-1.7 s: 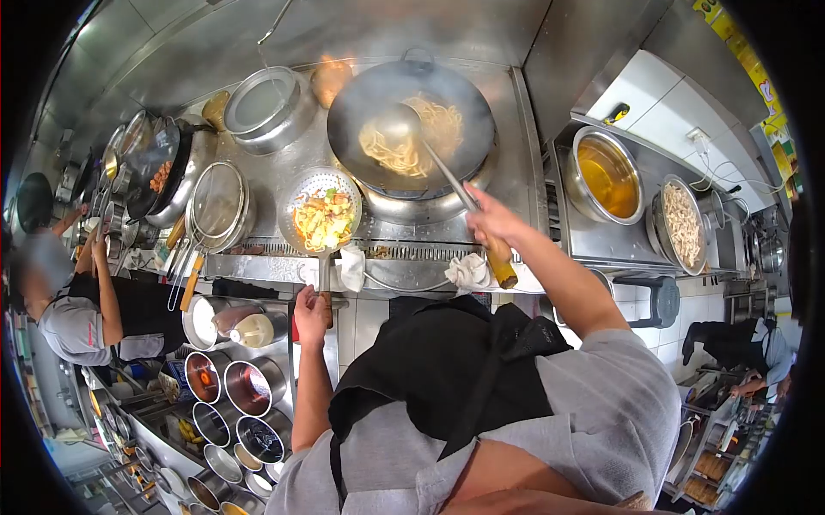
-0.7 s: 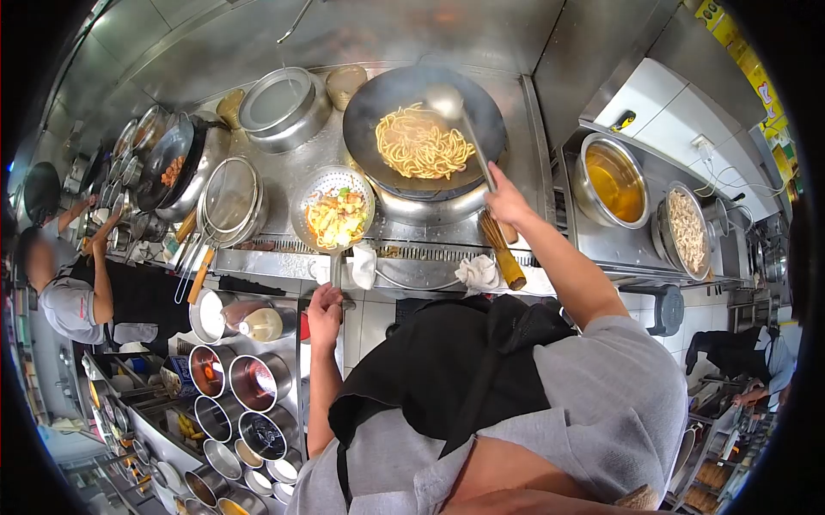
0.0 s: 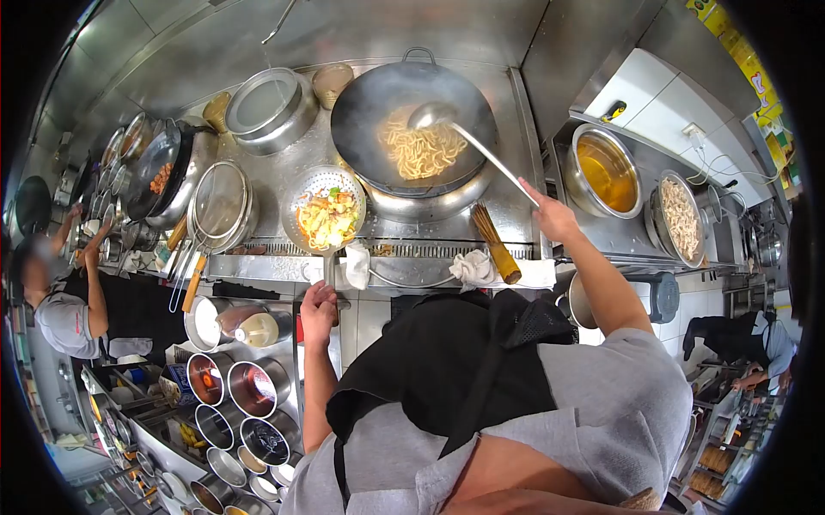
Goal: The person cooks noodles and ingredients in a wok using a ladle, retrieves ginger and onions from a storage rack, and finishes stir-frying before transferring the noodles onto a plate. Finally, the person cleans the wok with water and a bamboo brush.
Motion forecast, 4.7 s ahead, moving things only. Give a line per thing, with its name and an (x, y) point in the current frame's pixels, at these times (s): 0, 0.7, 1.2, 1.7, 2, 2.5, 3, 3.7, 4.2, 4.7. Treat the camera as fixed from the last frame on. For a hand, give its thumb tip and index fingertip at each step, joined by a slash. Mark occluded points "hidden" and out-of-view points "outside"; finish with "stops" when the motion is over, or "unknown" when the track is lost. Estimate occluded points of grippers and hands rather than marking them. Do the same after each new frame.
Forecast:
long steel ladle with wooden handle: (480, 147) (512, 170) (463, 193) (511, 160) (512, 160) (491, 160) (431, 86) (483, 137) (501, 119) (534, 164)
perforated steel skimmer: (326, 212) (323, 213) (323, 213) (323, 213) (323, 213) (321, 214) (321, 121) (387, 99) (411, 97) (343, 128)
mixed vegetables and meat pieces: (326, 218) (326, 219) (326, 219) (326, 219) (326, 219) (324, 220) (319, 132) (429, 136) stops
left hand: (328, 302)/(323, 281) (315, 303)/(309, 282) (311, 300)/(305, 284) (315, 301)/(310, 287) (319, 297)/(314, 283) (335, 281)/(335, 283) (339, 233)/(331, 228) (373, 188)/(354, 157) (416, 202)/(396, 160) (380, 240)/(343, 208)
right hand: (542, 214)/(522, 178) (593, 244)/(571, 200) (538, 269)/(521, 226) (552, 248)/(547, 210) (540, 240)/(539, 204) (534, 243)/(527, 205) (502, 208)/(496, 158) (530, 220)/(519, 184) (517, 167)/(514, 144) (532, 234)/(544, 197)

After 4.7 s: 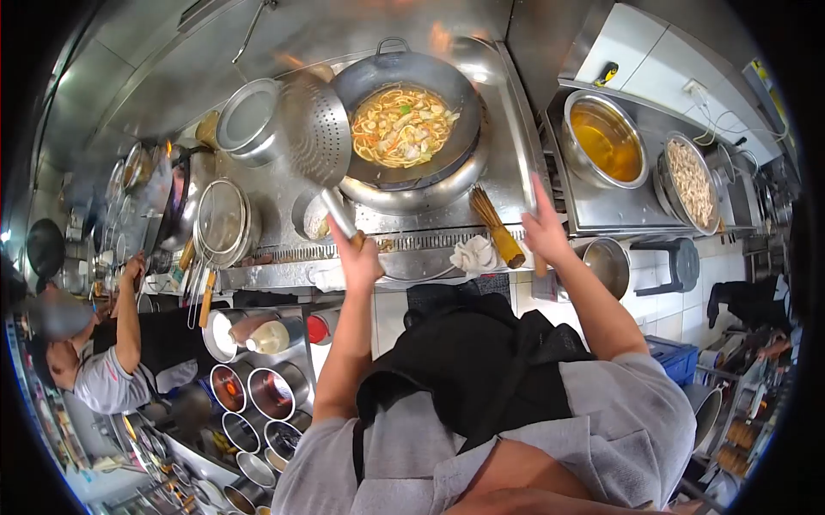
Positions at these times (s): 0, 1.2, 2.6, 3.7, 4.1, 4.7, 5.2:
left hand: (368, 241)/(328, 214) (736, 422)/(729, 422) (702, 257)/(700, 256) (779, 259)/(779, 259) (787, 248)/(787, 248) (777, 242)/(774, 240) (783, 260)/(782, 261)
right hand: (525, 218)/(534, 176) (678, 430)/(668, 415) (747, 335)/(746, 333) (757, 311)/(754, 310) (765, 295)/(763, 295) (768, 308)/(766, 309) (775, 315)/(773, 317)

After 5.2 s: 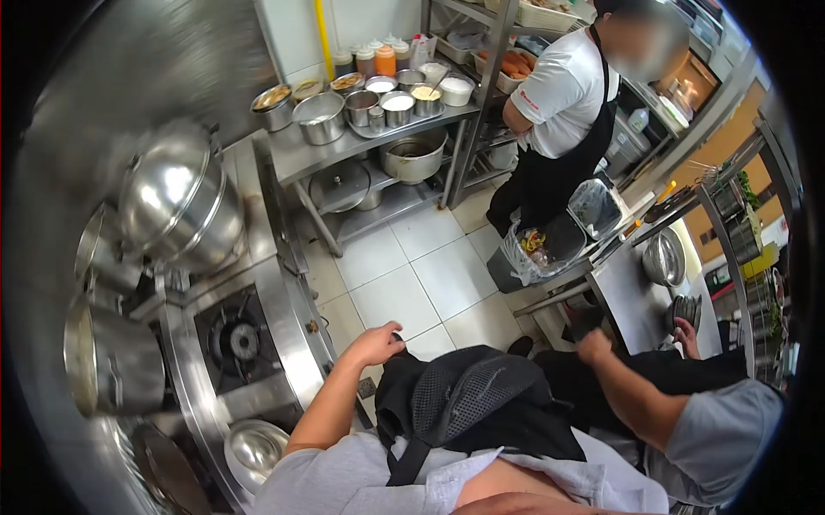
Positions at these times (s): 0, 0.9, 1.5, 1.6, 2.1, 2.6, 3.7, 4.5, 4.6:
left hand: (404, 346)/(400, 331) (427, 65)/(435, 61) (454, 30)/(445, 31) (462, 36)/(449, 34) (479, 14)/(476, 13) (459, 50)/(460, 41) (465, 49)/(464, 43) (462, 41)/(457, 33) (462, 40)/(456, 31)
right hand: (584, 350)/(587, 351) (508, 247)/(505, 243) (499, 229)/(503, 230) (504, 227)/(509, 231) (607, 299)/(617, 298) (667, 298)/(679, 298) (569, 266)/(581, 267) (499, 198)/(506, 200) (506, 144)/(513, 144)

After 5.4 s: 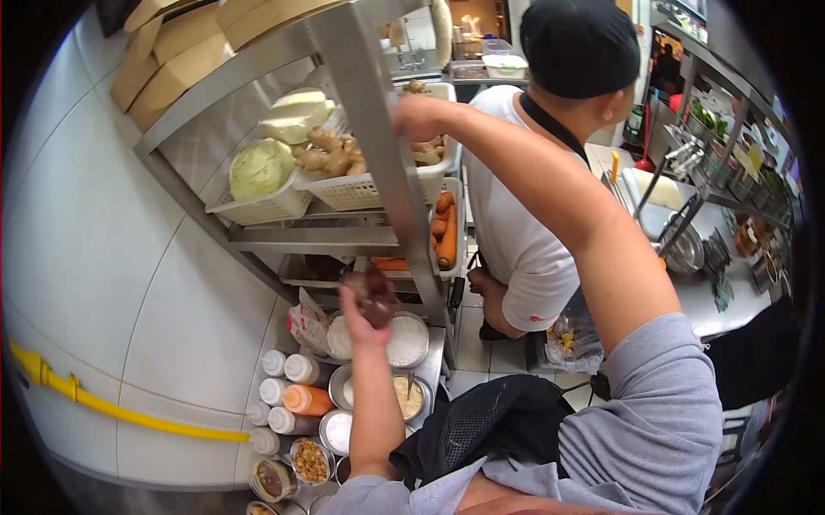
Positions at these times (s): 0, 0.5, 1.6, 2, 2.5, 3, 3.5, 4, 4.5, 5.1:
bunch of red onions: (373, 296) (440, 366) (462, 341) (469, 349) (452, 351) (460, 345) (547, 370) (646, 440) (690, 413) (706, 355)
piece of ginger root: hidden hidden (401, 69) (409, 78) (424, 92) (441, 110) (612, 329) (667, 409) (697, 392) (717, 339)
left hand: (341, 288)/(361, 277) (421, 358)/(442, 340) (448, 339)/(461, 319) (454, 341)/(471, 324) (440, 348)/(455, 327) (448, 339)/(468, 324) (537, 369)/(570, 330) (648, 447)/(668, 403) (697, 410)/(694, 393) (712, 350)/(706, 343)
right hand: (397, 134)/(381, 128) (392, 147)/(378, 135) (406, 70)/(411, 48) (383, 102)/(391, 92) (410, 158)/(404, 147) (441, 116)/(445, 84) (614, 330)/(615, 293) (679, 382)/(658, 381) (704, 368)/(685, 374) (738, 304)/(737, 298)

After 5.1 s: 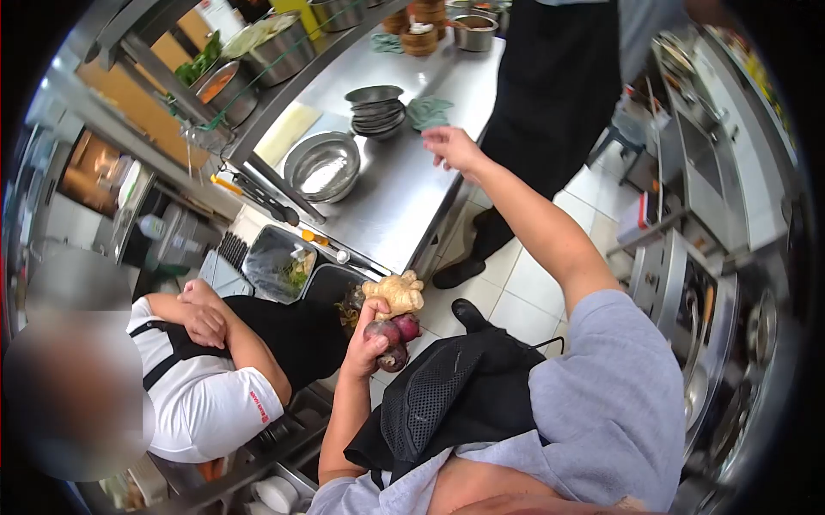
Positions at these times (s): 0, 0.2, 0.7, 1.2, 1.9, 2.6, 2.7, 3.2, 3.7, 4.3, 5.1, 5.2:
bunch of red onions: (392, 341) (387, 322) (396, 305) (447, 276) (661, 241) (711, 201) (705, 190) (679, 143) (615, 85) (588, 46) (572, 40) (566, 43)
piece of ginger root: (394, 294) (380, 280) (376, 269) (443, 227) (668, 219) (716, 188) (710, 178) (681, 137) (614, 79) (587, 42) (566, 36) (560, 38)
small steel bowl: (374, 95) (373, 96) (367, 103) (431, 134) (628, 240) (693, 200) (689, 193) (666, 154) (597, 95) (581, 57) (562, 49) (556, 50)
left hand: (384, 343)/(388, 310) (380, 323)/(377, 298) (385, 306)/(376, 289) (441, 273)/(432, 249) (669, 251)/(660, 229) (686, 159)/(681, 161) (671, 155)/(667, 159) (663, 134)/(663, 134) (604, 77)/(602, 75) (580, 44)/(579, 42) (568, 39)/(565, 39) (566, 44)/(562, 43)
right hand: (425, 148)/(421, 139) (398, 106)/(393, 93) (389, 98)/(383, 97) (469, 152)/(476, 140) (665, 273)/(668, 268) (714, 222)/(718, 216) (710, 211)/(713, 206) (693, 156)/(693, 150) (675, 110)/(673, 108) (664, 111)/(663, 111) (655, 52)/(657, 56) (655, 56)/(656, 60)

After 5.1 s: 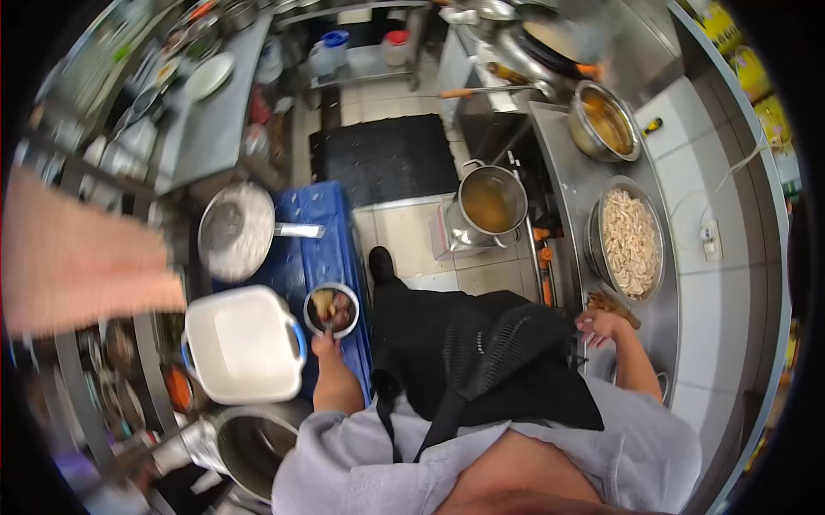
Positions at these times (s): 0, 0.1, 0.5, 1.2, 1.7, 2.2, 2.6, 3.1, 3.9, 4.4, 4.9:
long steel ladle with wooden handle: (505, 89) (505, 89) (505, 89) (547, 88) (537, 13) (533, 16) (527, 12) (534, 16) (553, 41) (546, 25) (531, 20)
black wok: (554, 41) (554, 41) (554, 41) (554, 41) (548, 31) (534, 29) (549, 26) (544, 16) stops
thick yellow noodles: (554, 36) (554, 36) (554, 36) (554, 36) (534, 23) (541, 21) (543, 16) (536, 9) (547, 21) (545, 15) (548, 15)
mixed vegetables and meat pieces: hidden hidden hidden (550, 9) outside outside outside hidden hidden hidden hidden
folded white cloth: hidden hidden (463, 16) (463, 16) (463, 16) (463, 16) hidden hidden (470, 17) outside (509, 9)
left hand: (332, 328)/(325, 326) (333, 330)/(325, 323) (310, 198)/(308, 197) (444, 11)/(446, 12) outside/(511, 0) (490, 10)/(486, 10) (517, 7)/(513, 7) (518, 6)/(515, 6) (465, 20)/(471, 13) outside (515, 7)/(516, 13)
right hand: (580, 329)/(579, 329) (575, 318)/(574, 315) (528, 198)/(521, 197) (515, 90)/(530, 86) (507, 5)/(528, 5) (511, 17)/(524, 11) (510, 9)/(523, 6) (512, 13)/(526, 8) (531, 30)/(550, 36) (534, 23)/(547, 22) (517, 19)/(532, 13)

